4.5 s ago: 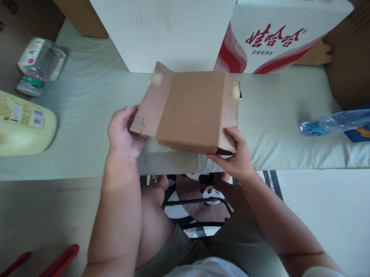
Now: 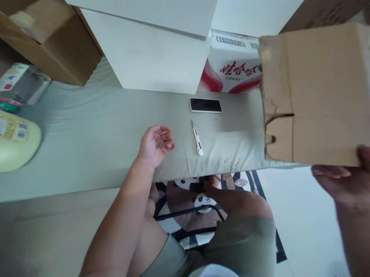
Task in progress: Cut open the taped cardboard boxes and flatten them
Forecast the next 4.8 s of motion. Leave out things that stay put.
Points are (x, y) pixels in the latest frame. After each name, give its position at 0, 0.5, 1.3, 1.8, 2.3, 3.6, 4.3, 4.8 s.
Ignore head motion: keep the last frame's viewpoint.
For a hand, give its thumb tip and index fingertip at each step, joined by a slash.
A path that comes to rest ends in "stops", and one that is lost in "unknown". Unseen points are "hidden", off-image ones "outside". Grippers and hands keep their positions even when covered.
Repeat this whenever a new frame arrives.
small brown cardboard box: (315, 96) (323, 36) hidden hidden hidden hidden hidden hidden
small brown cardboard box: (52, 42) (52, 42) (52, 42) (94, 90) (148, 153) (199, 165) (152, 130) (183, 161)
left hand: (160, 126)/(168, 132) (163, 127)/(169, 134) (109, 135)/(116, 143) (91, 137)/(105, 143) (44, 136)/(66, 128) (179, 172)/(171, 169) (134, 165)/(139, 159) (171, 186)/(167, 189)

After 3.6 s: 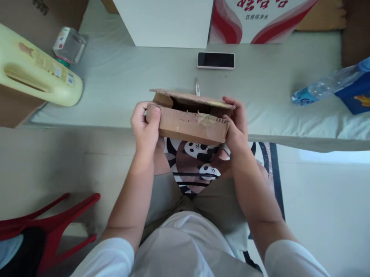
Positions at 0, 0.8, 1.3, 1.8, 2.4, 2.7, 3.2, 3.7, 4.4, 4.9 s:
small brown cardboard box: (190, 118) (151, 82) (175, 111) (174, 112) (180, 113) (201, 116) (204, 118) (203, 118) (204, 118) (207, 118)
white utility knife: (198, 88) (198, 88) (198, 88) (198, 88) (221, 105) (261, 73) (223, 109) (224, 115) (225, 116) (261, 123)
left hand: (158, 107)/(156, 109) (129, 103)/(136, 103) (162, 131)/(160, 134) (162, 111)/(171, 104) (168, 110)/(175, 102) (191, 112)/(197, 105) (196, 121)/(203, 107) (194, 123)/(203, 110) (194, 123)/(203, 109) (191, 122)/(198, 108)
right hand: (223, 117)/(224, 102) (212, 121)/(192, 114) (198, 129)/(193, 117) (198, 106)/(198, 100) (221, 114)/(220, 113) (239, 103)/(247, 87) (211, 110)/(209, 98) (214, 112)/(209, 109) (216, 112)/(210, 113) (251, 110)/(242, 114)

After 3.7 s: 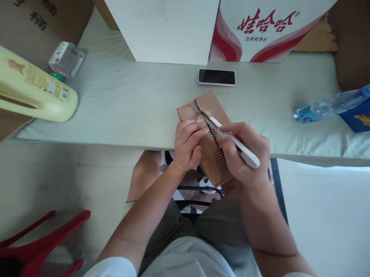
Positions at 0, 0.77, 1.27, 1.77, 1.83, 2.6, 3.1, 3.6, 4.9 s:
small brown cardboard box: (208, 138) (209, 138) (212, 139) (175, 136) (176, 139) (190, 137) (183, 137) (183, 124) (182, 124)
white utility knife: (232, 141) (238, 144) (283, 158) (232, 125) (230, 123) hidden hidden hidden hidden
left hand: (201, 149)/(209, 133) (200, 148)/(209, 131) (197, 147)/(204, 131) (125, 154)/(145, 135) (129, 156)/(146, 135) (163, 147)/(158, 134) (140, 158)/(148, 146) (144, 143)/(145, 143) (134, 147)/(141, 147)
right hand: (223, 140)/(217, 136) (226, 140)/(219, 141) (266, 143)/(256, 147) (215, 139)/(223, 123) (213, 139)/(219, 124) (218, 130)/(221, 136) (220, 127)/(223, 134) (235, 131)/(213, 129) (219, 134)/(226, 149)

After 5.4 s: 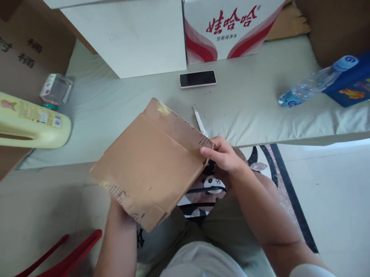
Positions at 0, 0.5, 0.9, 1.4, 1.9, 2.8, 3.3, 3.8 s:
small brown cardboard box: (153, 163) (162, 167) (171, 169) (175, 162) (153, 129) hidden hidden hidden
right hand: (198, 150)/(215, 159) (198, 148)/(194, 150) (199, 141)/(192, 135) (209, 129)/(204, 115) (199, 134)/(201, 138) unknown

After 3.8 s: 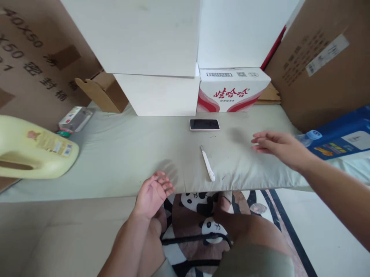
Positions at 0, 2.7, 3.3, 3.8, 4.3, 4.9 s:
small brown cardboard box: (104, 91) (176, 166) (176, 167) (173, 169) stops
left hand: (158, 176)/(161, 175) (128, 166)/(130, 161) (157, 161)/(151, 146) (148, 164)/(146, 148) (154, 160)/(153, 150) (155, 164)/(154, 152)
right hand: (254, 140)/(252, 138) (209, 177)/(211, 164) (209, 183)/(202, 171) (204, 193)/(201, 171) (204, 188)/(200, 174) (205, 190)/(202, 173)

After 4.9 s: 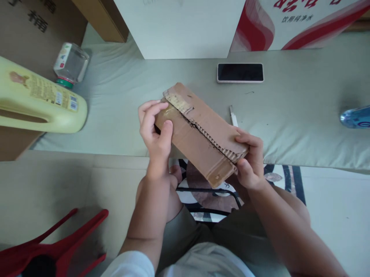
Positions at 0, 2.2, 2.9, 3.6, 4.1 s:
small brown cardboard box: (199, 134) hidden (218, 113) (202, 125) (200, 127)
right hand: (238, 163)/(235, 141) (210, 166)/(211, 139) (248, 161)/(244, 142) (229, 162)/(227, 151) (232, 141)/(233, 127)

